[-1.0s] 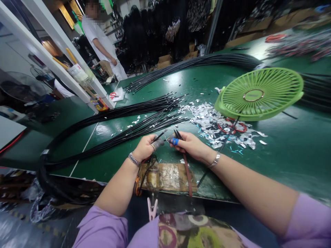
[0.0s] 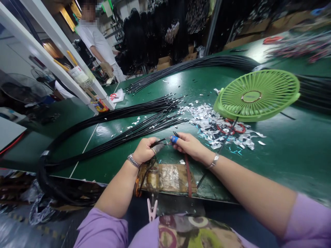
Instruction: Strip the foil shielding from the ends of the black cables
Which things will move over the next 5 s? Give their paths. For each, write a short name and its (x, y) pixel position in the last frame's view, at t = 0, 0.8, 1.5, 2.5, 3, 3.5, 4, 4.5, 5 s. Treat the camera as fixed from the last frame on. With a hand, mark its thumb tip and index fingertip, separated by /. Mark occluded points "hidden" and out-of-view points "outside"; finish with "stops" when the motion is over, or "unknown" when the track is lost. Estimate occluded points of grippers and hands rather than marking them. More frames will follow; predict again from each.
small black snips: (176, 136) (179, 137) (181, 135) (174, 147) (173, 146) (177, 141) (170, 143) (169, 150) (168, 218)
black cable: (158, 142) (161, 144) (157, 140) (162, 148) (162, 147) (155, 143) (138, 140) (114, 225) (131, 219)
left hand: (166, 146)/(161, 149) (164, 146)/(162, 148) (166, 144)/(160, 147) (169, 157)/(163, 157) (168, 156)/(162, 157) (164, 150)/(161, 151) (147, 143)/(148, 147) (125, 233)/(132, 225) (141, 235)/(144, 227)
right hand: (167, 139)/(173, 143) (167, 145)/(170, 140) (169, 141)/(169, 138) (172, 155)/(175, 156) (169, 151)/(175, 152) (166, 150)/(169, 151) (162, 147)/(171, 152) (164, 155)/(168, 157) (156, 208)/(162, 224)

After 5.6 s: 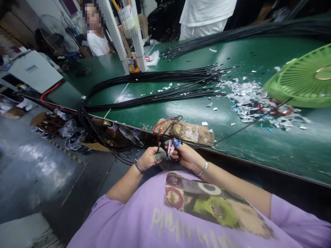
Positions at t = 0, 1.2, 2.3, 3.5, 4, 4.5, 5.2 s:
small black snips: (176, 152) (180, 153) (179, 152) (185, 156) (217, 108) (223, 102) (213, 103)
black cable: (158, 149) (146, 148) (153, 150) (153, 153) hidden hidden hidden
left hand: (168, 156)/(162, 158) (148, 145)/(147, 154) (159, 155)/(158, 158) (164, 154)/(164, 159) (149, 111)/(149, 110) (206, 110)/(200, 112) (193, 105)/(192, 107)
right hand: (171, 141)/(170, 149) (175, 142)/(171, 151) (171, 139)/(171, 150) (179, 152)/(180, 161) (203, 114)/(198, 112) (208, 98)/(206, 108) (201, 103)/(198, 107)

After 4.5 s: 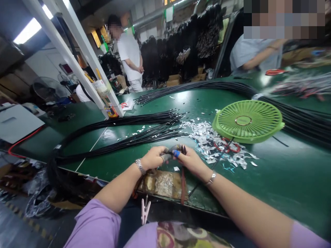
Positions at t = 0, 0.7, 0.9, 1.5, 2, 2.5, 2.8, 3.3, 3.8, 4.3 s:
small black snips: (184, 150) (177, 151) (177, 151) (177, 149) (177, 150) (178, 148) (178, 150) (178, 149) (178, 151) (175, 155)
black cable: (167, 152) (163, 149) (164, 150) (162, 151) (165, 151) (165, 152) (164, 151) (164, 152) (164, 154) (165, 160)
left hand: (173, 157)/(170, 159) (163, 151)/(163, 152) (164, 153)/(164, 154) (168, 152)/(164, 157) (168, 154)/(165, 156) (165, 155)/(166, 156) (168, 155)/(165, 157) (174, 154)/(166, 157) (172, 159)/(164, 160) (169, 165)/(167, 168)
right hand: (170, 148)/(174, 155) (167, 152)/(167, 153) (166, 150)/(171, 154) (167, 151)/(171, 154) (167, 151)/(171, 153) (171, 144)/(172, 154) (166, 151)/(171, 154) (169, 153)/(172, 154) (170, 157)/(173, 156) (168, 161)/(174, 165)

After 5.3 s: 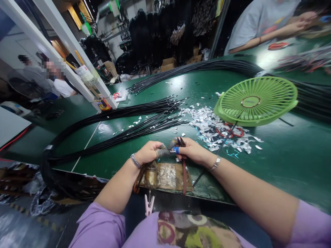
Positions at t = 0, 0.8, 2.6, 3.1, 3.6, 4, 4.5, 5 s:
black cable: (163, 148) (164, 152) (158, 140) (161, 141) (163, 144) (166, 150) (163, 146) (164, 151)
left hand: (173, 155)/(165, 156) (173, 159)/(165, 159) (162, 142)/(162, 143) (163, 144)/(162, 145) (162, 146)/(163, 146) (168, 152)/(167, 152) (170, 147)/(163, 152) (173, 159)/(165, 161)
right hand: (169, 150)/(172, 150) (169, 156)/(172, 152) (167, 148)/(172, 150) (169, 141)/(171, 139) (174, 143)/(173, 141) (175, 142)/(175, 140) (174, 148)/(167, 148) (171, 151)/(177, 153)

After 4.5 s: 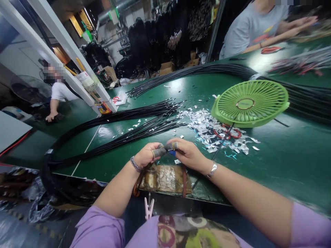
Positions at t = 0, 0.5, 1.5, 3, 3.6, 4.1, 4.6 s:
small black snips: (175, 149) (178, 147) (182, 138) (159, 214) (159, 215) (164, 225) (162, 213)
black cable: (162, 148) (163, 153) (159, 149) (137, 224) (142, 223) (141, 233) (144, 211)
left hand: (168, 149)/(163, 154) (172, 162)/(165, 163) (165, 151)/(161, 153) (145, 231)/(144, 226) (149, 230)/(148, 227) (145, 238)/(145, 234) (153, 214)/(151, 216)
right hand: (172, 150)/(166, 151) (170, 153)/(176, 155) (180, 140)/(181, 142) (148, 203)/(157, 211) (149, 199)/(154, 209) (152, 213)/(159, 224) (147, 227)/(156, 220)

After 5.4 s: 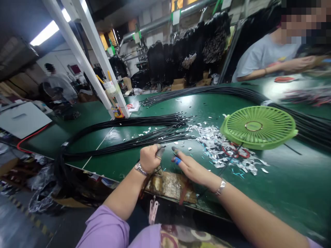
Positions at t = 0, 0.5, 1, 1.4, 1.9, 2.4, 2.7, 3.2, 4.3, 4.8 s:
small black snips: (176, 177) (180, 163) (179, 163) (176, 158) (174, 155) (182, 152) (181, 153) (178, 160) (181, 154) (182, 156)
black cable: (160, 148) (166, 152) (167, 154) (167, 153) (164, 152) (165, 153) (168, 156) (168, 157) (167, 160) (168, 156)
left hand: (162, 150)/(161, 149) (163, 155)/(162, 153) (162, 157)/(165, 154) (165, 156)/(165, 154) (171, 152)/(165, 158) (172, 152)/(169, 158) (174, 159)/(168, 163) (170, 158)/(167, 162) (174, 159)/(168, 163) (173, 159)/(166, 162)
right hand: (171, 158)/(170, 157) (171, 155)/(172, 163) (171, 155)/(173, 164) (171, 154)/(177, 165) (173, 157)/(172, 163) (174, 154)/(175, 157) (172, 154)/(177, 158) (176, 162)/(180, 163) (175, 155)/(174, 156) (175, 157)/(170, 150)

